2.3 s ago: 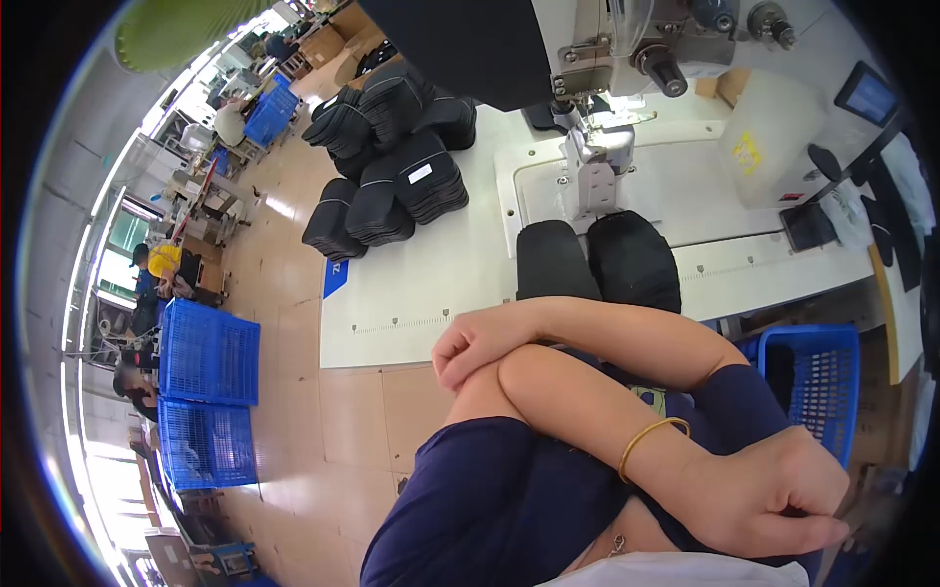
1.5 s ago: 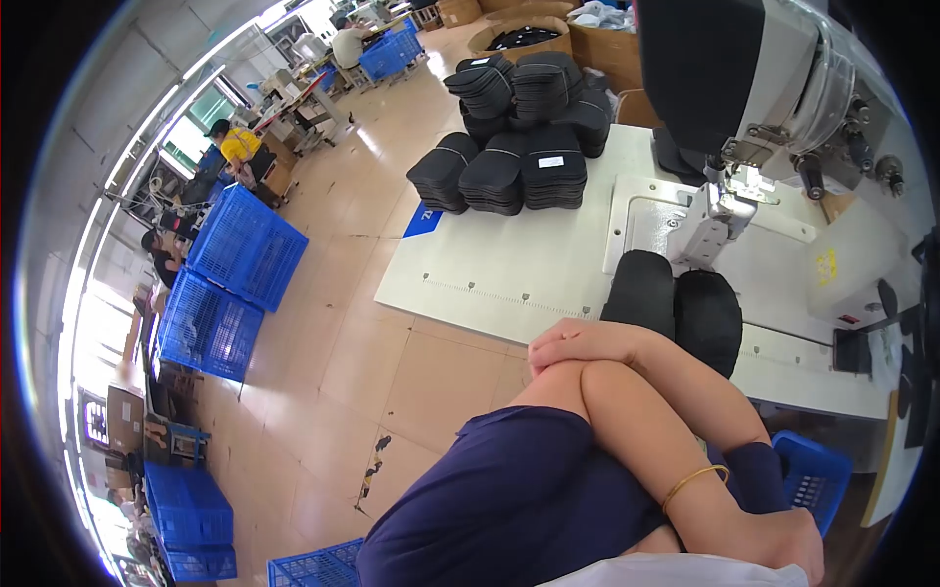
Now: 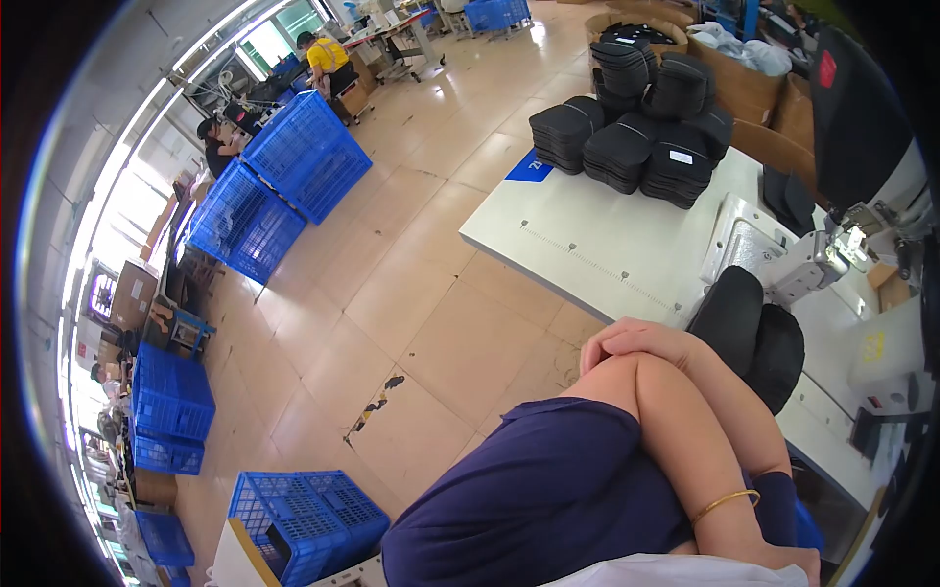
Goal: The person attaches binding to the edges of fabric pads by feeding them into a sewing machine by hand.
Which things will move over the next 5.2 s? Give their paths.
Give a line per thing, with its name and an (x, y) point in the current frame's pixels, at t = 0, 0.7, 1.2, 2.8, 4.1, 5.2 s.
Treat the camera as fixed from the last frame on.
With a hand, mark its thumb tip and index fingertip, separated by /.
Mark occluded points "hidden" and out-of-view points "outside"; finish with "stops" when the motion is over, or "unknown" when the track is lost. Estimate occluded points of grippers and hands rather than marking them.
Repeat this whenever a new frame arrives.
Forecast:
black rounded fabric pad: (728, 316) (728, 316) (728, 316) (728, 316) (731, 328) (780, 312)
thin black fabric piece: (778, 352) (778, 352) (778, 352) (778, 352) (769, 358) (814, 291)
right hand: (592, 344)/(613, 371) (632, 267)/(627, 270) (540, 308)/(545, 300) (535, 397)/(525, 371) (779, 349)/(803, 337) (816, 317)/(819, 306)

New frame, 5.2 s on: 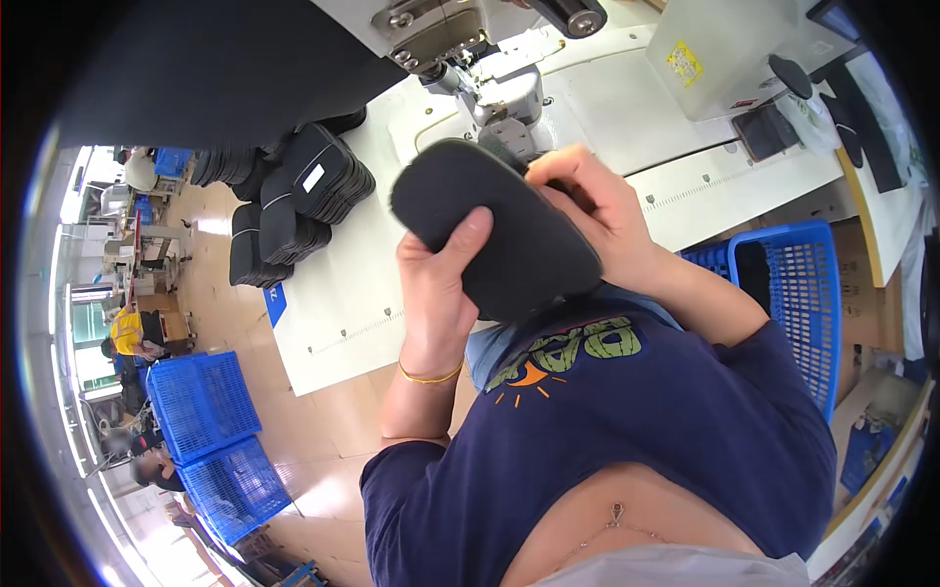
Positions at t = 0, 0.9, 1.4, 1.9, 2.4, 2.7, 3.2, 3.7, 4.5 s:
black rounded fabric pad: (496, 230) (442, 178) (446, 119) (459, 116) (466, 117) (466, 93) (459, 97) (433, 94) (410, 84)
thin black fabric piece: (511, 158) (479, 136) hidden hidden hidden hidden hidden hidden hidden
left hand: (472, 217)/(461, 188) (421, 173)/(403, 153) (416, 98)/(404, 87) (417, 101)/(408, 87) (412, 93)/(397, 79) (460, 176)/(470, 128) (475, 164)/(490, 134) (463, 172)/(474, 135) (457, 151)/(464, 105)
right hand: (536, 196)/(526, 180) (534, 206)/(520, 194) (515, 136)/(501, 150) (510, 136)/(508, 157) (508, 130)/(507, 155) (519, 139)/(515, 153) (496, 197)/(469, 152) (471, 203)/(449, 154) (459, 176)/(434, 116)

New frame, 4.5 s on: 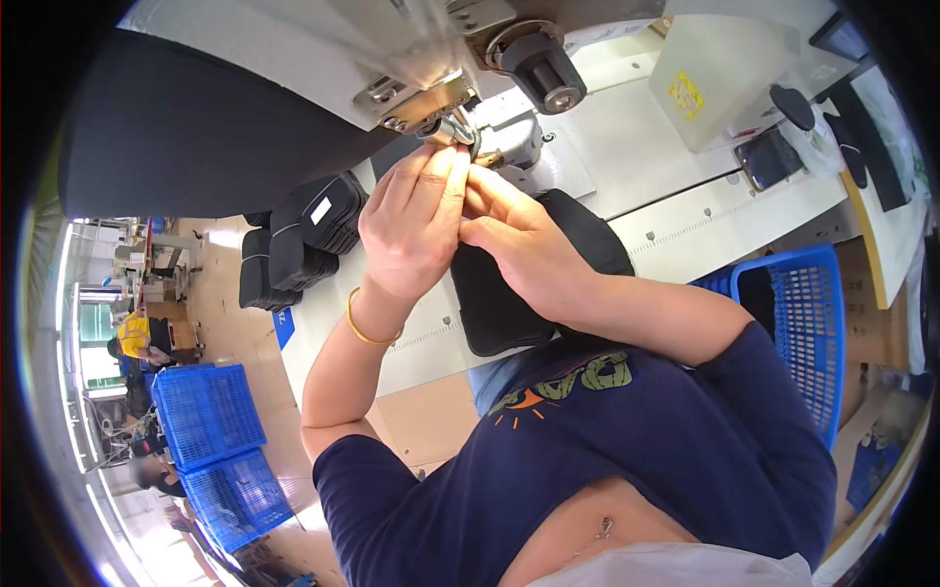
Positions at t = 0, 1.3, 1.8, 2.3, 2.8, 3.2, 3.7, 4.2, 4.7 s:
black rounded fabric pad: (399, 153) (453, 158) (455, 167) (446, 169) (426, 161) (418, 155) (412, 161) (392, 154) (420, 142)
left hand: (455, 199)/(460, 154) (464, 205)/(470, 178) (478, 225)/(489, 183) (483, 225)/(495, 185) (468, 199)/(485, 168) (463, 188)/(482, 162) (470, 212)/(477, 173) (456, 199)/(466, 157) (448, 180)/(458, 153)
right hand: (455, 228)/(432, 164) (476, 214)/(467, 232) (511, 206)/(495, 225) (516, 209)/(487, 218) (504, 191)/(473, 199) (494, 187)/(470, 198) (488, 215)/(460, 200) (463, 219)/(437, 172) (466, 220)/(441, 166)

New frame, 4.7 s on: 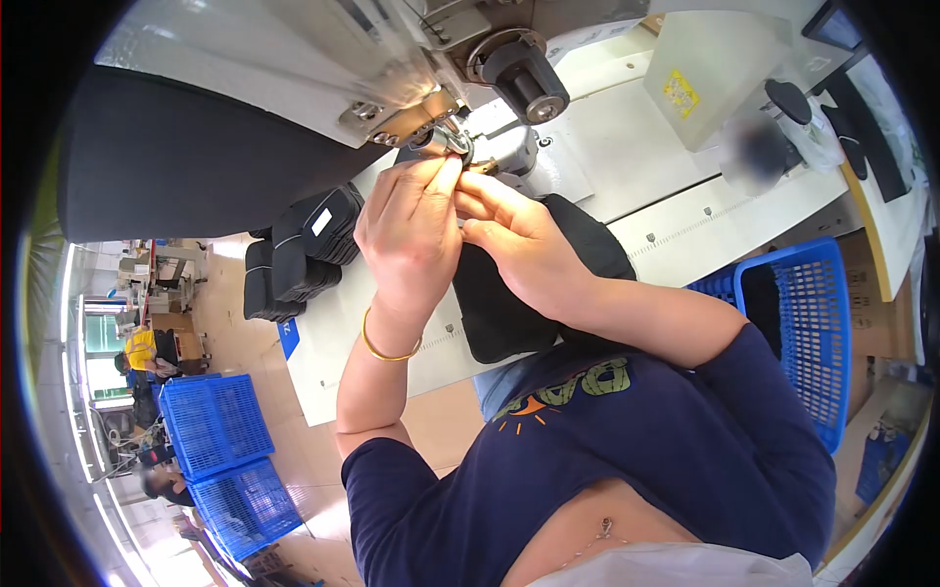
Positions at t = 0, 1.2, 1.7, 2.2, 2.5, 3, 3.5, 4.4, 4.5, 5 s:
black rounded fabric pad: (414, 153) (435, 161) (447, 175) (437, 177) (426, 166) (427, 165) (452, 205) hidden hidden hidden
black rounded fabric pad: (496, 304) (496, 304) (496, 304) (496, 304) (496, 304) (496, 304) (496, 304) (503, 291) (504, 291) (457, 265)
thin black fabric piece: (590, 248) (590, 248) (590, 248) (590, 248) (590, 248) (590, 248) (590, 248) (562, 265) (563, 262) (458, 201)
left hand: (444, 190)/(452, 162) (452, 212)/(459, 165) (453, 246)/(457, 190) (484, 238)/(483, 192) (470, 204)/(475, 175) (469, 205)/(475, 178) (421, 215)/(400, 178) (496, 285)/(447, 241) (498, 288)/(451, 250) (432, 255)/(424, 228)
right hand: (463, 229)/(436, 176) (475, 226)/(450, 194) (480, 244)/(471, 244) (490, 217)/(475, 221) (485, 204)/(464, 208) (485, 203)/(457, 205) (510, 210)/(506, 195) (576, 233)/(573, 205) (579, 219)/(577, 200) (534, 248)/(533, 238)

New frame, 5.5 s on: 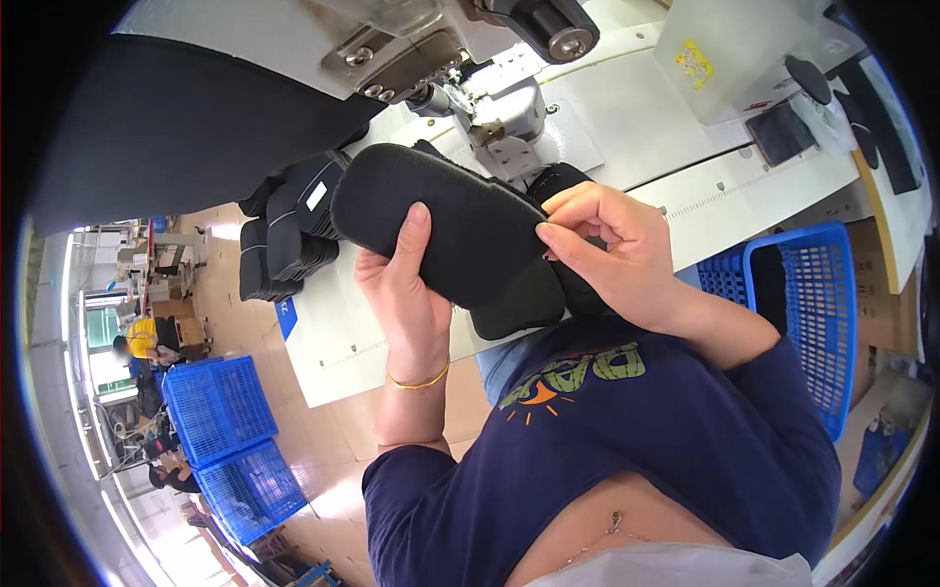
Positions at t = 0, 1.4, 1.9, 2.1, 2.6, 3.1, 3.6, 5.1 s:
black rounded fabric pad: (438, 223) (440, 152) (425, 135) (420, 135) (411, 129) (393, 124) (408, 117) (455, 141)
thin black fabric piece: (492, 182) hidden hidden hidden hidden hidden hidden (515, 183)
left hand: (410, 215)/(398, 193) (393, 122)/(374, 109) (460, 177)/(474, 148) (459, 182)/(476, 148) (445, 179)/(461, 141) (443, 166)/(455, 125) (460, 164)/(459, 121) (483, 183)/(487, 154)
right hand: (544, 233)/(553, 228) (497, 145)/(488, 162) (504, 208)/(469, 159) (497, 218)/(464, 157) (473, 220)/(443, 146) (463, 209)/(442, 139) (481, 194)/(451, 137) (516, 189)/(493, 196)

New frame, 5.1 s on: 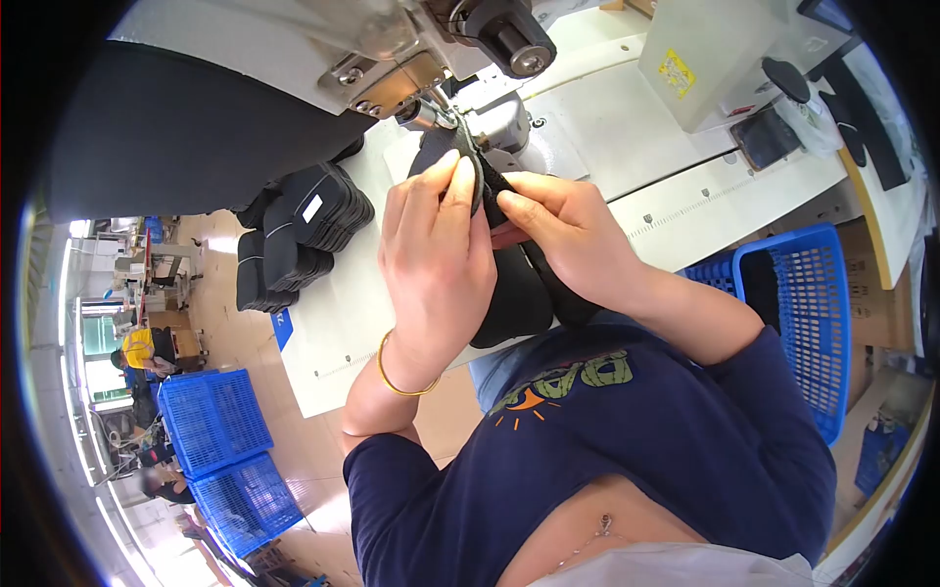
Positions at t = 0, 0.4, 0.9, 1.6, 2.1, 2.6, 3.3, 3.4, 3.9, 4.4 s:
black rounded fabric pad: (442, 154) (438, 163) (415, 156) (412, 151) (384, 157) (363, 151) (396, 136) (396, 136) (399, 132) (420, 141)
left hand: (468, 193)/(471, 165) (471, 218)/(480, 174) (473, 198)/(477, 156) (456, 184)/(465, 161) (459, 205)/(464, 163) (442, 187)/(449, 146) (445, 160)/(449, 139) (445, 160)/(449, 139) (446, 160)/(447, 137) (439, 199)/(448, 145)
right hand: (500, 198)/(478, 206) (503, 202)/(475, 203) (496, 182)/(477, 201) (477, 177)/(451, 187) (467, 180)/(438, 184) (446, 172)/(419, 166) (452, 184)/(425, 161) (454, 185)/(425, 163) (460, 184)/(429, 169) (453, 193)/(437, 201)

